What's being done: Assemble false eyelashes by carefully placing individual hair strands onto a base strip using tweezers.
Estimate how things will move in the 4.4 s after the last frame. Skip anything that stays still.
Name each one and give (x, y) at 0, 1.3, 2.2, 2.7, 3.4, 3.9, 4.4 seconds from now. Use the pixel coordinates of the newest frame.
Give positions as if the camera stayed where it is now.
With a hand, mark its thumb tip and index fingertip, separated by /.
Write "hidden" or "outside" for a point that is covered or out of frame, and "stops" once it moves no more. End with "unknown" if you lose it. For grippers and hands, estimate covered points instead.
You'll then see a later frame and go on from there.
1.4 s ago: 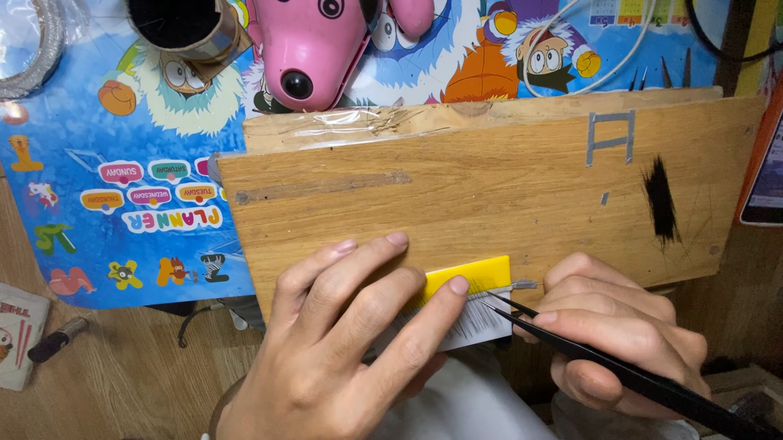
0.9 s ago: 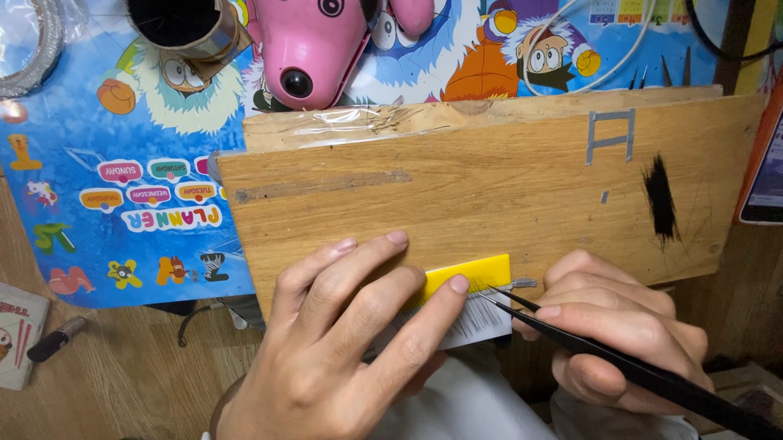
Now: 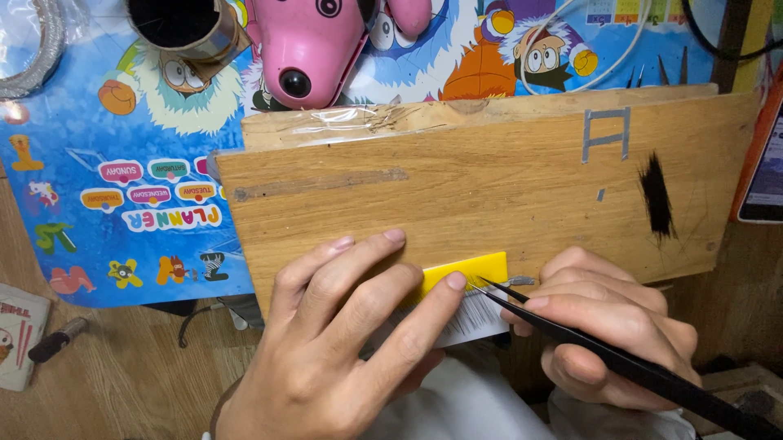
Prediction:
black tweezers: (621, 362) (761, 365) (764, 395) outside (777, 334) outside (781, 275)
left hand: (427, 321)/(454, 286) (406, 336)/(382, 276) (413, 334)/(400, 273) (414, 330)/(402, 270) (413, 337)/(408, 280) stops
right hand: (569, 366)/(539, 298) (706, 297)/(669, 287) (727, 320)/(704, 311) (765, 341)/(703, 321) (716, 229)/(670, 278) (715, 170)/(704, 205) (700, 185)/(690, 216)

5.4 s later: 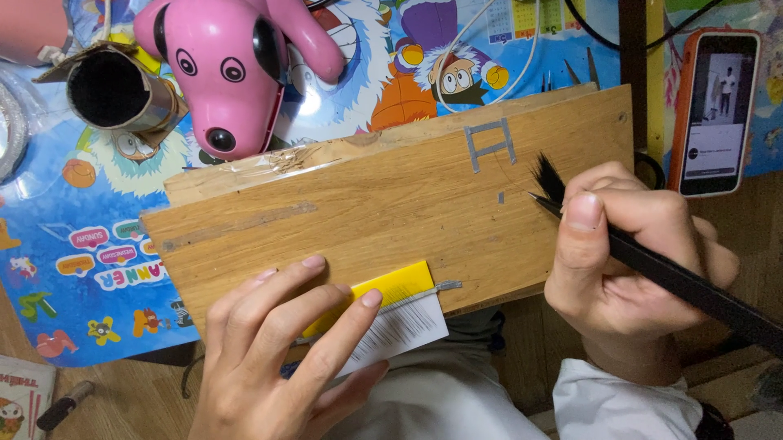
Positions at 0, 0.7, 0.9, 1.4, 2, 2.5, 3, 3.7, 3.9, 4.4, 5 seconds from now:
black tweezers: (663, 271) (688, 251) (694, 253) (696, 247) (685, 241) (694, 244) (686, 241) (668, 249) (660, 255) (649, 259) (674, 241)
right hand: (583, 199)/(589, 221) (632, 187)/(628, 210) (638, 186)/(633, 208) (640, 182)/(638, 206) (630, 174)/(623, 199) (640, 180)/(638, 204) (626, 173)/(629, 198) (603, 182)/(605, 210) (589, 187)/(593, 214) (574, 190)/(583, 217) (619, 175)/(614, 197)

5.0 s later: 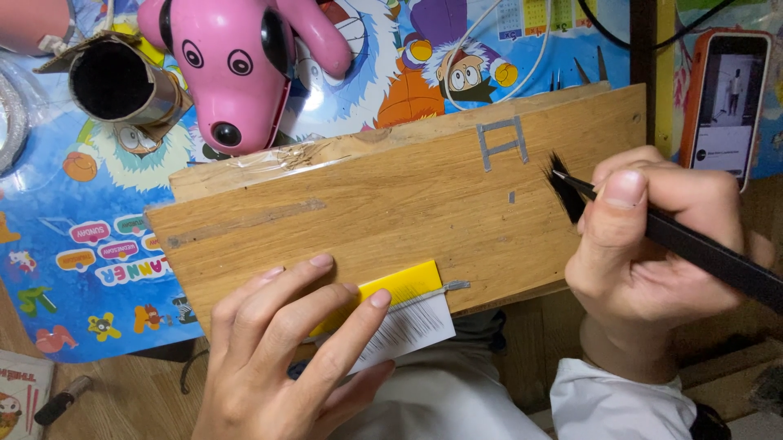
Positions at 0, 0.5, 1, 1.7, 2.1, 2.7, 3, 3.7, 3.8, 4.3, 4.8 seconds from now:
black tweezers: (685, 242) (685, 242) (705, 246) (690, 229) (692, 234) (680, 241) (672, 261) (679, 238) (691, 234) (608, 344) (595, 352)
left hand: (386, 356)/(380, 301) (387, 357)/(380, 300) (388, 348)/(379, 298) (388, 348)/(380, 300) (386, 351)/(379, 298) (385, 349)/(380, 302) (389, 352)/(380, 301) (387, 350)/(379, 304) (387, 351)/(378, 302) (375, 355)/(375, 302) (392, 338)/(379, 287)
right hand: (630, 175)/(623, 196) (632, 177)/(625, 198) (664, 181)/(650, 208) (634, 160)/(629, 187) (628, 163)/(633, 189) (621, 175)/(625, 196) (603, 190)/(608, 214) (619, 175)/(617, 193) (642, 169)/(636, 191) (573, 330)/(558, 327) (570, 320)/(551, 325)

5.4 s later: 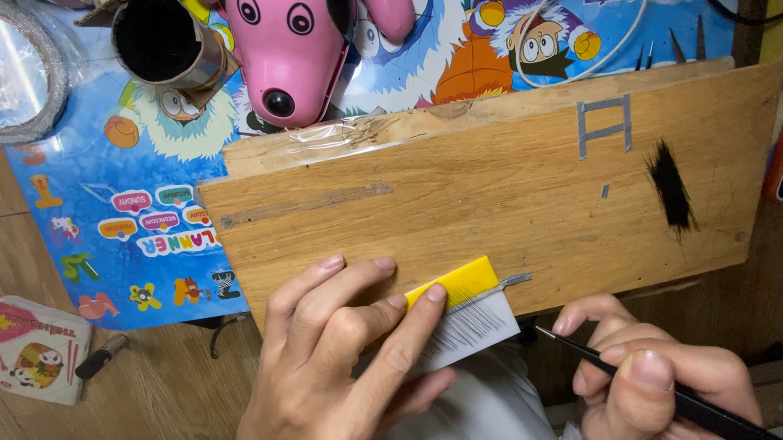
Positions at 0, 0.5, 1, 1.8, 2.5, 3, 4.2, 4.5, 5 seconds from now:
black tweezers: (675, 398) (672, 400) (668, 402) (666, 402) (664, 402) (660, 402) outside outside outside
yellow and white card with lash strip: (450, 315) (452, 315) (451, 316) (450, 316) (450, 316) (452, 316) (432, 327) stops
left hand: (454, 357)/(435, 299) (456, 362)/(437, 298) (455, 365)/(436, 299) (454, 363)/(436, 300) (455, 364)/(436, 301) (455, 367)/(438, 300) (426, 330)/(450, 333) (416, 337)/(431, 355) (409, 340)/(425, 359)
right hand: (659, 354)/(608, 382) (655, 348)/(602, 386) (646, 352)/(592, 391) (648, 347)/(584, 388) (641, 342)/(584, 391) (635, 342)/(575, 386) (559, 433)/(541, 402) outside/(542, 404) outside/(525, 412)

